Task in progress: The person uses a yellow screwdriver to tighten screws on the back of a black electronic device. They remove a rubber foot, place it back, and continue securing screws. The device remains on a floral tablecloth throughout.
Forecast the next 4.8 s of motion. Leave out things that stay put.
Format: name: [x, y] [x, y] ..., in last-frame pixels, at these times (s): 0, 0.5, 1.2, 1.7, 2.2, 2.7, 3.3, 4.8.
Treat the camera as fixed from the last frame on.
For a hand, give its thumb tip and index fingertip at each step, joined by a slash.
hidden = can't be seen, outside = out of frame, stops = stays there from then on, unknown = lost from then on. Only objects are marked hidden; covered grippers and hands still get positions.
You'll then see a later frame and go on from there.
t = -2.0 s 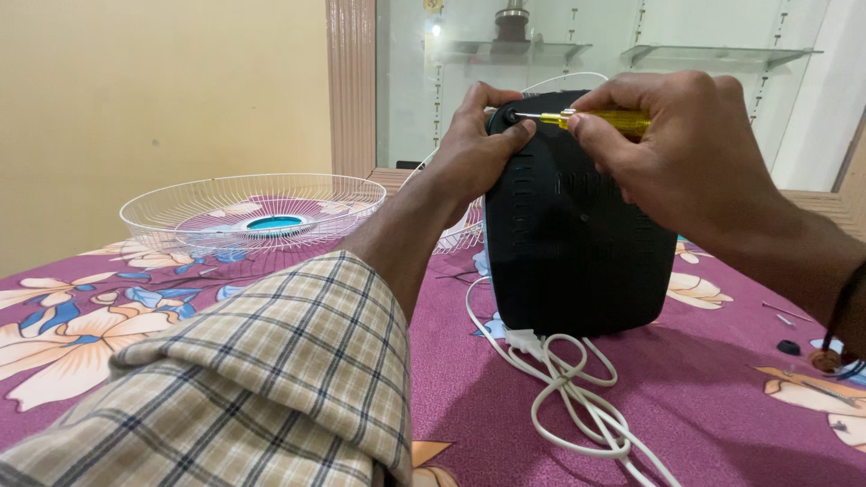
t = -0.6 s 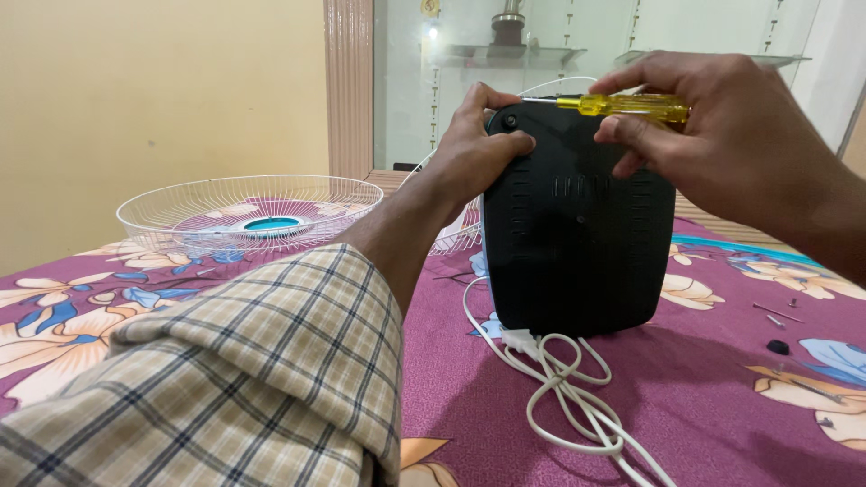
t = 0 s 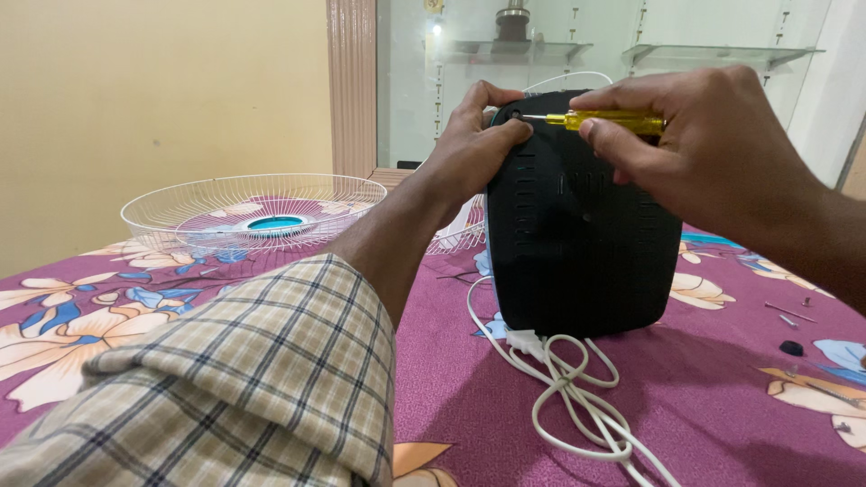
yellow screwdriver: [593, 120] [588, 118] [583, 98] [582, 96] [576, 99] [552, 104] [556, 111] [570, 117]
left hand: [526, 131]/[519, 103] [524, 130]/[518, 102] [524, 126]/[519, 99] [527, 127]/[516, 100] [544, 137]/[514, 96] [540, 137]/[521, 102] [545, 142]/[519, 105] [527, 120]/[523, 105]
right hand: [590, 125]/[580, 104] [597, 115]/[579, 109] [579, 87]/[581, 72] [576, 98]/[576, 82] [563, 111]/[560, 88] [542, 119]/[532, 93] [536, 119]/[538, 101] [560, 128]/[559, 100]

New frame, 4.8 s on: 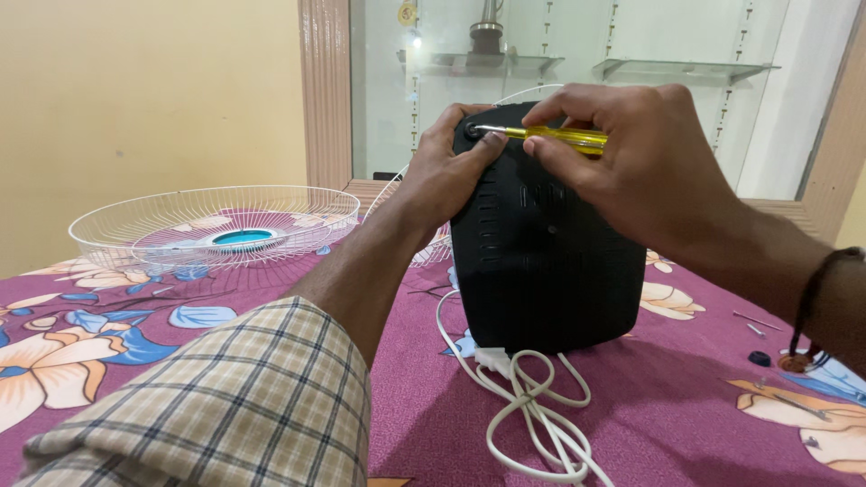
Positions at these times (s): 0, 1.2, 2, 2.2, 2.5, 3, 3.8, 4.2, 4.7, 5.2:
yellow screwdriver: [541, 135] [529, 124] [567, 162] [543, 158] [505, 143] [495, 146] [488, 159] [486, 160] [510, 149] [517, 147]
table fan with black base: [549, 229] [549, 225] [521, 232] [518, 234] [516, 230] [519, 234] [522, 241] [522, 240] [527, 235] [528, 234]
left hand: [500, 136]/[497, 121] [503, 134]/[494, 119] [481, 175]/[450, 144] [477, 191]/[436, 156] [463, 157]/[426, 124] [468, 152]/[447, 128] [470, 161]/[450, 138] [481, 175]/[470, 167] [507, 299]/[490, 259] [478, 319]/[457, 286]
right hand: [531, 147]/[529, 119] [531, 99]/[543, 123] [576, 180]/[563, 165] [541, 169]/[528, 159] [503, 152]/[501, 128] [491, 150]/[491, 137] [489, 150]/[489, 148] [487, 152]/[485, 144] [506, 176]/[495, 140] [523, 162]/[520, 149]

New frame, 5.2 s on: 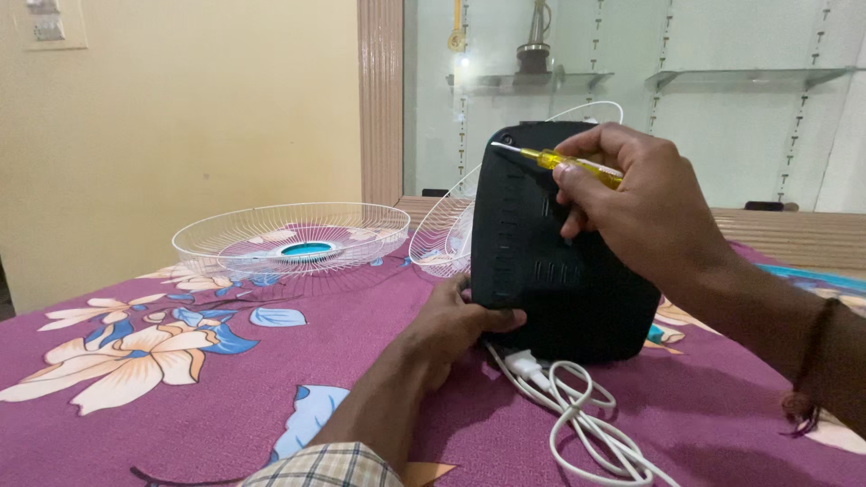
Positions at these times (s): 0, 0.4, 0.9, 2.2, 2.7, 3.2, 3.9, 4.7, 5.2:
yellow screwdriver: [556, 161] [582, 147] [576, 140] [557, 111] [565, 100] [588, 110] [592, 136] [584, 126] [581, 116]
table fan with black base: [567, 242] [567, 240] [574, 243] [575, 238] [584, 242] stops
left hand: [517, 321]/[497, 290] [495, 256]/[514, 283] [465, 249]/[503, 273] [537, 273]/[494, 244] [546, 273]/[506, 238] [543, 276]/[501, 248] stops
right hand: [561, 175]/[559, 162] [580, 148]/[584, 141] [572, 140]/[573, 134] [560, 117]/[555, 104] [566, 95]/[583, 85] [589, 89]/[588, 108] [604, 141]/[593, 120] [583, 119]/[593, 127] [572, 109]/[581, 113]

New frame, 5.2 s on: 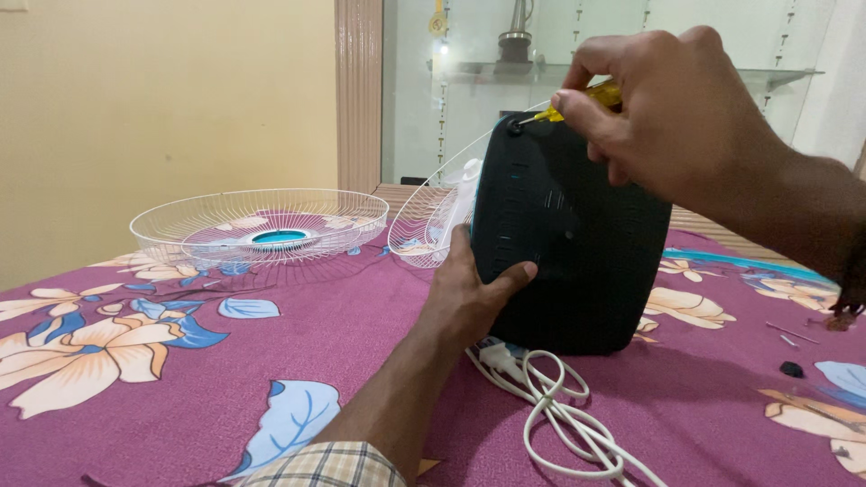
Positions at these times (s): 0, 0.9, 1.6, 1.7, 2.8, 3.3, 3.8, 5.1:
yellow screwdriver: [570, 106] [559, 92] [587, 106] [585, 112] [591, 115] [586, 100] [573, 81] [592, 122]
right hand: [561, 98]/[570, 102] [527, 99]/[557, 103] [584, 81]/[590, 109] [599, 78]/[596, 114] [601, 129]/[584, 110] [608, 101]/[584, 91] [578, 96]/[581, 73] [598, 138]/[579, 110]

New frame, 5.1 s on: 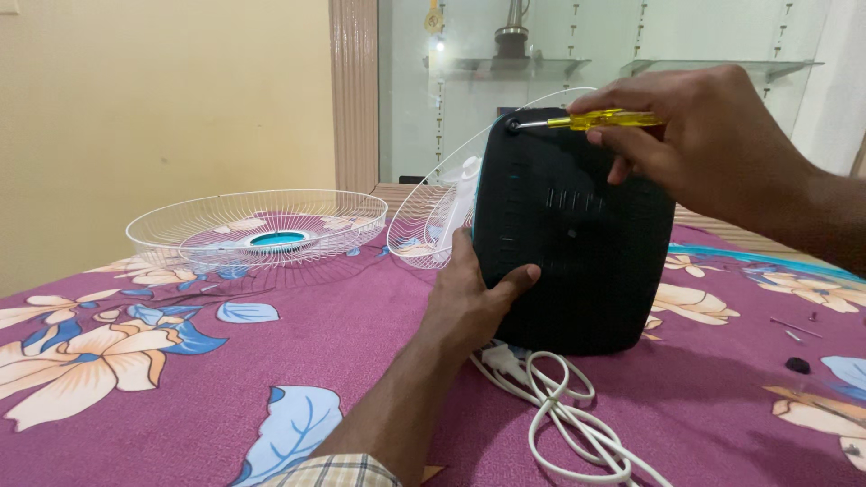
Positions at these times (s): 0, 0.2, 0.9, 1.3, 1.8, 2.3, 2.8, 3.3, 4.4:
yellow screwdriver: [591, 120] [592, 121] [583, 91] [567, 89] [559, 88] [555, 102] [587, 123] [583, 121] [549, 83]
left hand: [537, 270]/[484, 239] [537, 273]/[482, 244] [540, 274]/[480, 245] [544, 157]/[500, 132] [540, 168]/[498, 137] [543, 171]/[500, 136] [544, 169]/[506, 143] stops
right hand: [598, 136]/[577, 108] [602, 134]/[580, 110] [611, 92]/[584, 80] [599, 92]/[563, 79] [579, 100]/[574, 80] [566, 99]/[578, 92] [601, 129]/[594, 124] [586, 136]/[574, 110] [557, 96]/[559, 77]

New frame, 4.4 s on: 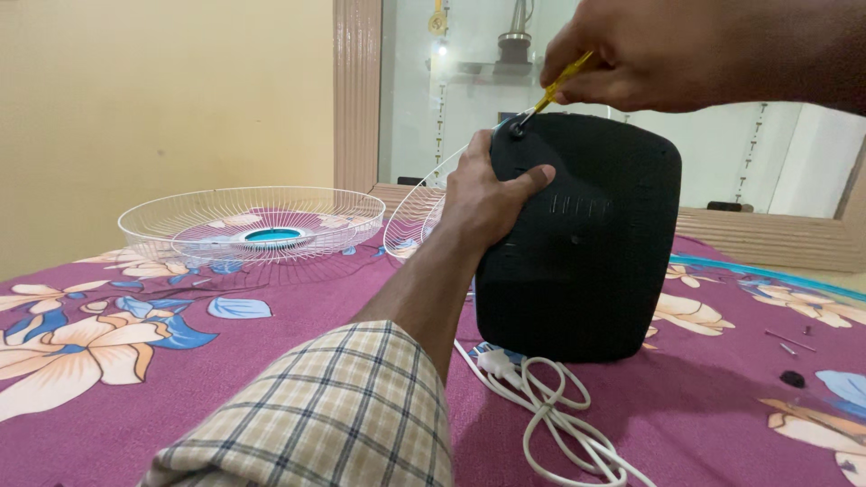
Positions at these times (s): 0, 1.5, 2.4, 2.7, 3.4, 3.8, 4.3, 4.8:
yellow screwdriver: [556, 84] [599, 116] [592, 131] [589, 128] [572, 109] [558, 106] [563, 123] [583, 129]
right hand: [564, 98]/[566, 78] [614, 113]/[607, 124] [598, 135]/[594, 127] [594, 131]/[595, 124] [579, 114]/[592, 96] [571, 100]/[589, 90] [575, 121]/[585, 129] [589, 115]/[591, 144]

